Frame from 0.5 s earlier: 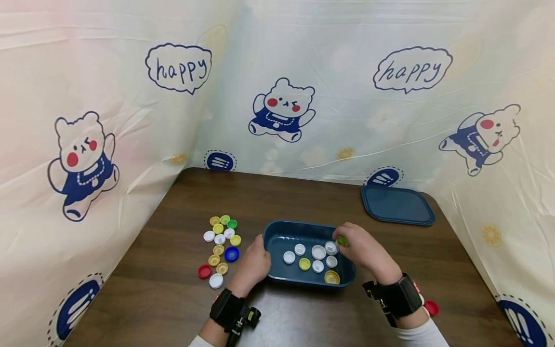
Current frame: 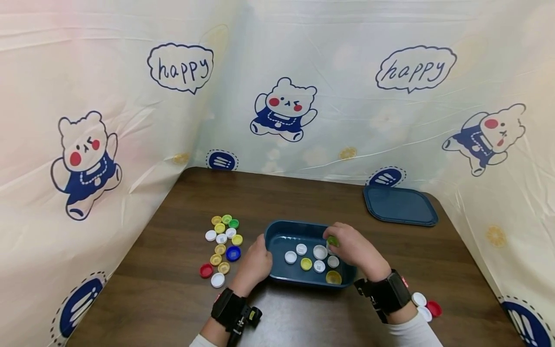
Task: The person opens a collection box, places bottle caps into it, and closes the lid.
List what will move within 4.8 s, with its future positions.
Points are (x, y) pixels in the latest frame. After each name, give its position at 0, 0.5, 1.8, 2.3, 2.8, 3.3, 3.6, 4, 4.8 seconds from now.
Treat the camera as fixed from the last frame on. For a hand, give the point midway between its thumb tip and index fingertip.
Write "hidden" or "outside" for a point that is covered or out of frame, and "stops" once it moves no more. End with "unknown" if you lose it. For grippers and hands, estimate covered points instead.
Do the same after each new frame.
light green bottle cap: (332, 240) (318, 244) (320, 251) stops
white bottle cap: (419, 299) (419, 299) hidden hidden (417, 297) (418, 297) (417, 293) (408, 277) (366, 249)
right hand: (318, 245) (316, 242) (359, 253) (391, 281) (401, 292) (405, 297) (404, 294) (396, 278) (354, 251)

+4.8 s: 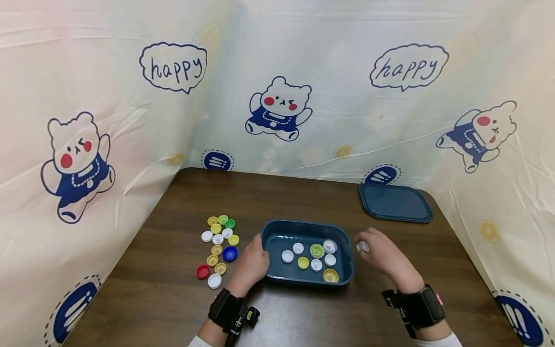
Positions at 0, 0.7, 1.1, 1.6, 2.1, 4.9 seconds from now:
white bottle cap: (362, 247) (335, 239) (332, 240) (329, 246) stops
right hand: (350, 249) (322, 243) (319, 243) (325, 243) (351, 251) unknown

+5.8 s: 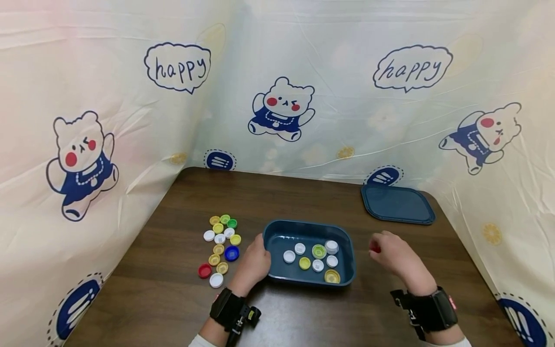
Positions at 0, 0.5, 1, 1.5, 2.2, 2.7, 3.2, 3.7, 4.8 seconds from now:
red bottle cap: (376, 247) (348, 240) (336, 241) (339, 263) stops
right hand: (363, 254) (335, 247) (324, 247) (319, 244) (323, 243) (334, 248) (365, 264) (391, 292) (398, 312)

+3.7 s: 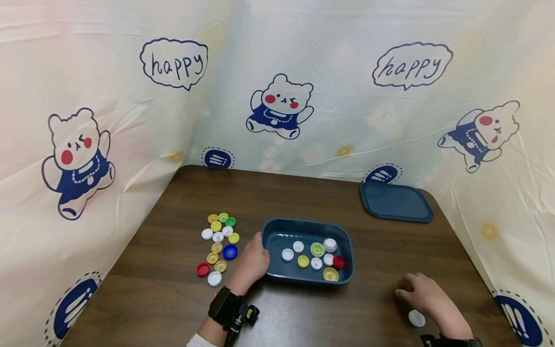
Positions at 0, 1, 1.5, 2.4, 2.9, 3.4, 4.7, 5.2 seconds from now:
white bottle cap: (416, 318) (414, 315) (414, 313) (392, 264) (354, 243) (333, 248) (313, 244) (313, 244)
right hand: (389, 290) (396, 310) (400, 314) (382, 266) (340, 248) (323, 243) (337, 246) (341, 252)

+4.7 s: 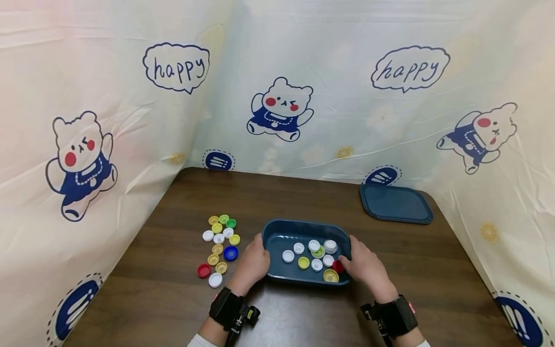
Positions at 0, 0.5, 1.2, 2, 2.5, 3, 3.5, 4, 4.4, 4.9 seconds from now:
gold bottle cap: (213, 220) (213, 220) (213, 220) (213, 220) (213, 220) (213, 220) (213, 220) (215, 218) (213, 219) (225, 211)
left hand: (256, 242) (256, 242) (256, 242) (256, 242) (248, 236) (210, 228) (204, 219) (207, 222) (208, 222) (219, 216)

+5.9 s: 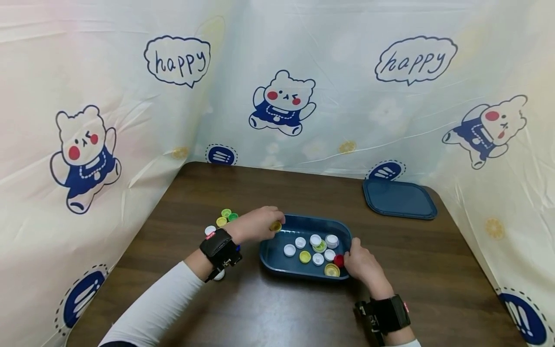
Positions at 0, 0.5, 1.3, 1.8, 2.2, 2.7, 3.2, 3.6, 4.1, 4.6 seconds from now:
gold bottle cap: (276, 226) (281, 240) stops
light green bottle cap: (226, 212) (226, 212) (226, 212) (227, 212) (228, 211) (228, 210) (234, 205) (251, 208) (273, 223) (280, 233)
left hand: (272, 230) (263, 216) (221, 206) (221, 213) (222, 214) (222, 214) (229, 209) (246, 212) (268, 227) (276, 239)

